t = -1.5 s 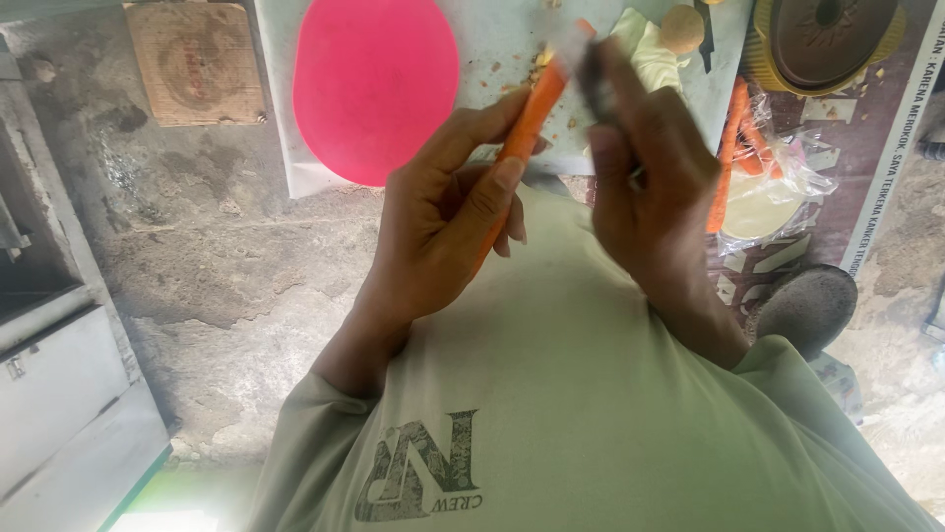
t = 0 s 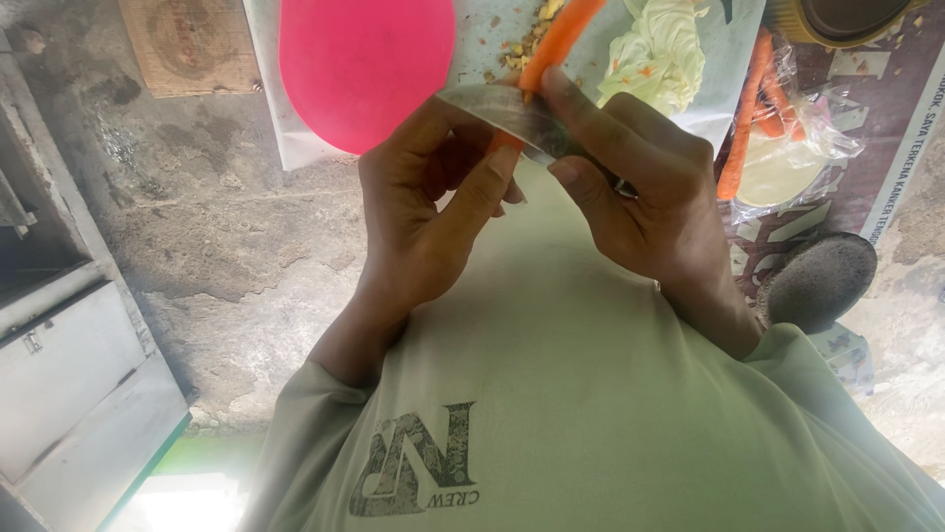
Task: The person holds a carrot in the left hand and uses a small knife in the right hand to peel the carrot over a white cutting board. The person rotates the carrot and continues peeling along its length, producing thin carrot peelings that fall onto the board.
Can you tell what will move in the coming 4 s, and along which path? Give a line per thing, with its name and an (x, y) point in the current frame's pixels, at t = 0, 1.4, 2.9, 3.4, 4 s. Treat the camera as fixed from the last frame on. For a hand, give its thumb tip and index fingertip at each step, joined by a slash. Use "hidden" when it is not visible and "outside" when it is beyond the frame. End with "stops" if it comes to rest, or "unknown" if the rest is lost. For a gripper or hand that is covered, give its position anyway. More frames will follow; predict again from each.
orange carrot: (517, 115) (513, 116) (533, 119) (526, 141) (524, 122)
small kitchen knife: (537, 130) (539, 111) (550, 117) (599, 80) (570, 140)
left hand: (506, 154)/(506, 144) (498, 153)/(499, 122) (511, 161)/(517, 151) (503, 167)/(520, 109) (484, 143)/(513, 88)
right hand: (552, 163)/(572, 80) (544, 152)/(572, 103) (548, 165)/(585, 55) (597, 118)/(657, 12) (570, 174)/(577, 94)

